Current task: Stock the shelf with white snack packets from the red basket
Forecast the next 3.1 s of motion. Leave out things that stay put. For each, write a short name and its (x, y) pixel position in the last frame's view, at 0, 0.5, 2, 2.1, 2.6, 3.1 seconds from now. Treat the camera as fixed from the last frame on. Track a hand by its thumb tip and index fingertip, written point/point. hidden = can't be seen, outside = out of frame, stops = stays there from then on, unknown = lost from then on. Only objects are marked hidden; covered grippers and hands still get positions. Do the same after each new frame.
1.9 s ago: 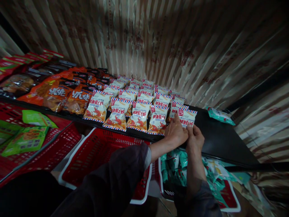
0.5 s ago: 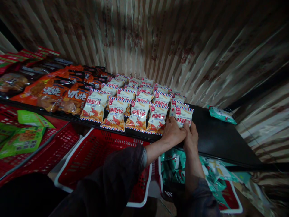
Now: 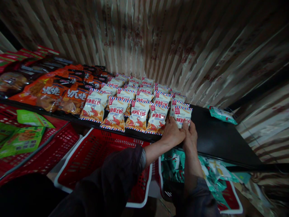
left hand: (183, 127)/(177, 116) (183, 127)/(175, 114) (160, 138)/(168, 125) (158, 136)/(168, 124) (161, 134)/(165, 123) (158, 136)/(162, 123)
right hand: (186, 121)/(185, 119) (187, 121)/(185, 120) (177, 122)/(189, 115) (177, 122)/(187, 115) (177, 122)/(191, 116) (170, 126)/(173, 116)

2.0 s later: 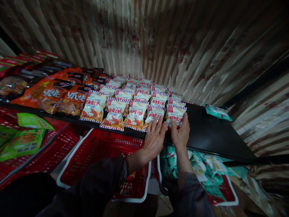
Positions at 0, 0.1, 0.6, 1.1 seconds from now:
left hand: (158, 136)/(166, 124) (156, 134)/(165, 122) (159, 132)/(163, 121) (156, 134)/(159, 121)
right hand: (174, 120)/(185, 113) (173, 120)/(184, 113) (174, 120)/(187, 114) (166, 123)/(169, 114)

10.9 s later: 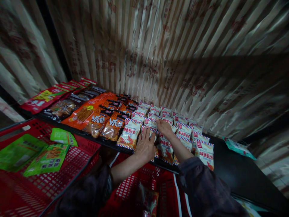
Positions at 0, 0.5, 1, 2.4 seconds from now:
left hand: (153, 147)/(154, 134) (162, 151)/(162, 138) (166, 160)/(168, 146) (162, 158)/(168, 146)
right hand: (156, 118)/(156, 124) (180, 135)/(176, 130) (178, 141)/(173, 136) (173, 122)/(172, 121)

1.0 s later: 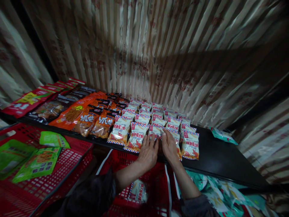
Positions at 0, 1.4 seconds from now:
right hand: (165, 133)/(162, 129) (162, 116)/(161, 116)

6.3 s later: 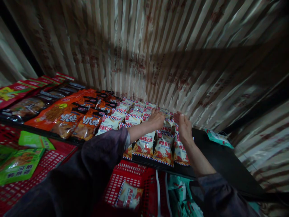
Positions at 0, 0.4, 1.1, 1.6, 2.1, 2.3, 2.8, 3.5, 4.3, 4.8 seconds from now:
left hand: (160, 121)/(161, 123) (157, 131)/(158, 134) (159, 131)/(159, 134) (160, 129)/(159, 129) (159, 128)/(159, 130) (162, 130)/(163, 130) (165, 138)/(164, 136) (176, 147)/(180, 140) (182, 152)/(176, 136) unknown
right hand: (182, 115)/(176, 113) (177, 153)/(172, 144) (163, 148)/(164, 139) (162, 149)/(164, 140) (159, 151)/(161, 141) (161, 152)/(161, 140) (163, 154)/(160, 142) (194, 151)/(195, 146) (192, 149)/(191, 145) (191, 138)/(186, 138)

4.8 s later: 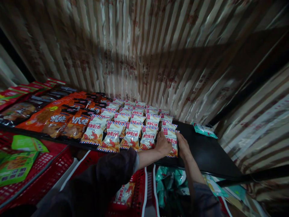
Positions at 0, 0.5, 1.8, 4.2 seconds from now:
white snack packet with striped edges: (125, 193) (125, 193) (125, 193) (114, 188)
right hand: (176, 131)/(173, 132) (176, 127)/(174, 127) (183, 137)/(180, 134) (112, 192)/(122, 172)

